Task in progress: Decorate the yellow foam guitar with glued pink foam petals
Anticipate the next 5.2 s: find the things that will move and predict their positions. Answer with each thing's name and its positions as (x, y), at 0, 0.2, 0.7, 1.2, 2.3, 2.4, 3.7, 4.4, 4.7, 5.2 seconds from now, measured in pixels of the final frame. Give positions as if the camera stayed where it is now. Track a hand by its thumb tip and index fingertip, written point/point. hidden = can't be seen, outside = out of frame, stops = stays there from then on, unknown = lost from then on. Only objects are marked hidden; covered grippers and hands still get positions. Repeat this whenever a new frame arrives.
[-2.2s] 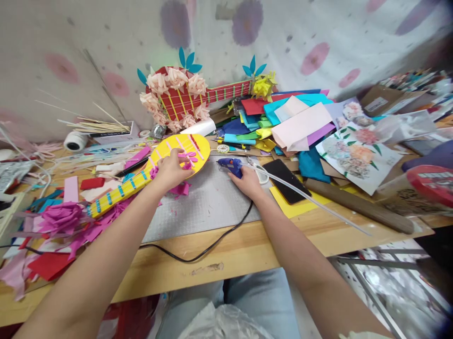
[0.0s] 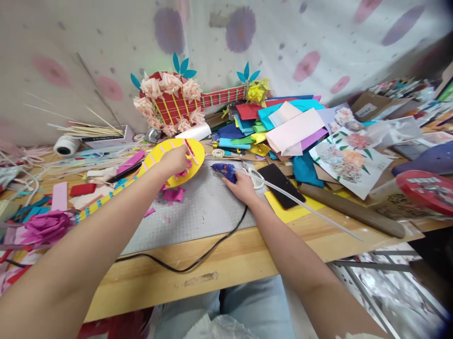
blue hot glue gun: (226, 170) (226, 171) (240, 163) (236, 166) (232, 171) (232, 172) (233, 178) stops
pink foam petal: hidden hidden (218, 187) (208, 184) stops
left hand: (187, 165)/(189, 158) (190, 162)/(188, 153) (219, 190)/(215, 185) (208, 186)/(205, 186) stops
right hand: (223, 178)/(228, 179) (224, 178)/(228, 179) (234, 171)/(236, 170) (230, 173)/(232, 172) (228, 182)/(231, 181) unknown

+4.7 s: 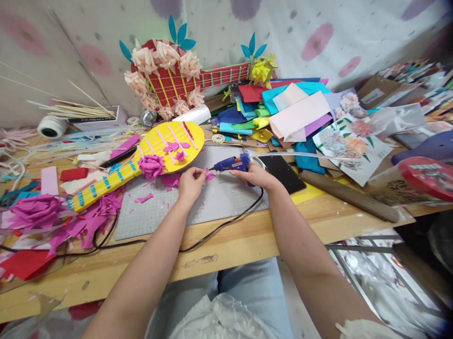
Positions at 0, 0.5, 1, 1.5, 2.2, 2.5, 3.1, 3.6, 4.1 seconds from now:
blue hot glue gun: (234, 164) (234, 163) (232, 158) (229, 155) stops
pink foam petal: (207, 171) (206, 171) (203, 165) (165, 152) (177, 168) (180, 169) (181, 162) stops
left hand: (206, 171)/(205, 175) (206, 172)/(205, 176) (203, 166)/(200, 170) (169, 156)/(162, 156) (182, 169)/(175, 170) (184, 172)/(177, 169) (178, 166)/(178, 165) stops
right hand: (229, 172)/(234, 174) (229, 171)/(233, 173) (226, 163)/(231, 170) (223, 159)/(228, 164) stops

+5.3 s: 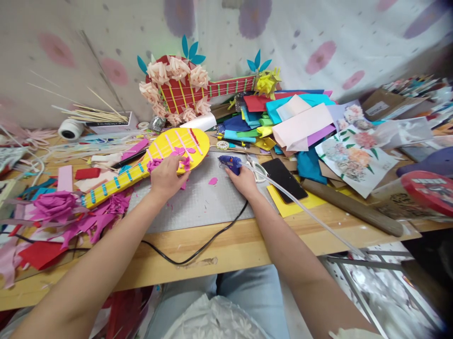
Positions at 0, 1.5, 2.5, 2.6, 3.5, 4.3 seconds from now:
left hand: (188, 169)/(184, 161) (188, 165)/(187, 163) (186, 165)/(191, 162) (187, 164)/(193, 158) (186, 165)/(189, 150) (186, 164)/(196, 152)

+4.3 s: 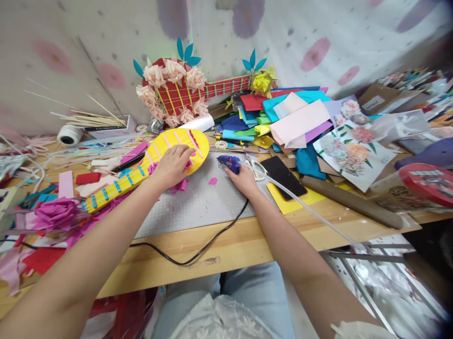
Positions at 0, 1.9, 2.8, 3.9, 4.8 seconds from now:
left hand: (185, 165)/(195, 153) (265, 174)/(268, 174) (214, 181)/(210, 181) (211, 174)/(210, 179) (214, 175)/(212, 175)

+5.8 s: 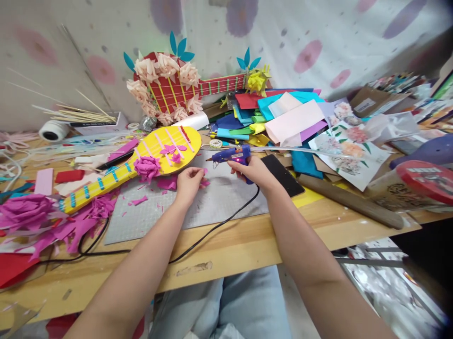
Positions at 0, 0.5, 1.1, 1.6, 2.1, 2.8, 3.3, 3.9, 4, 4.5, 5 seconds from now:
blue hot glue gun: (231, 155) (230, 161) (230, 161) stops

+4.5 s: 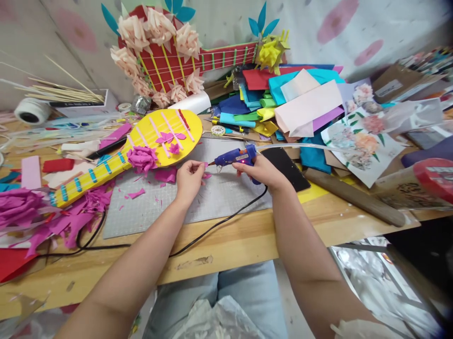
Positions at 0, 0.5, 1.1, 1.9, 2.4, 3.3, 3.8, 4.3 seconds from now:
pink foam petal: (206, 165) (204, 165) (204, 164) (201, 164) (203, 164) (201, 162) (189, 155) (155, 141)
left hand: (206, 164)/(204, 165) (205, 164)/(204, 165) (204, 164)/(203, 165) (201, 163)/(200, 165) (203, 164)/(202, 165) (203, 161)/(200, 163) (189, 155)/(186, 156) (158, 147)/(153, 144)
right hand: (232, 164)/(237, 171) (231, 163)/(241, 172) (230, 164)/(238, 171) (228, 166)/(235, 172) (228, 165)/(229, 165) (230, 160)/(232, 164) (224, 153)/(232, 157) (226, 155)/(231, 159)

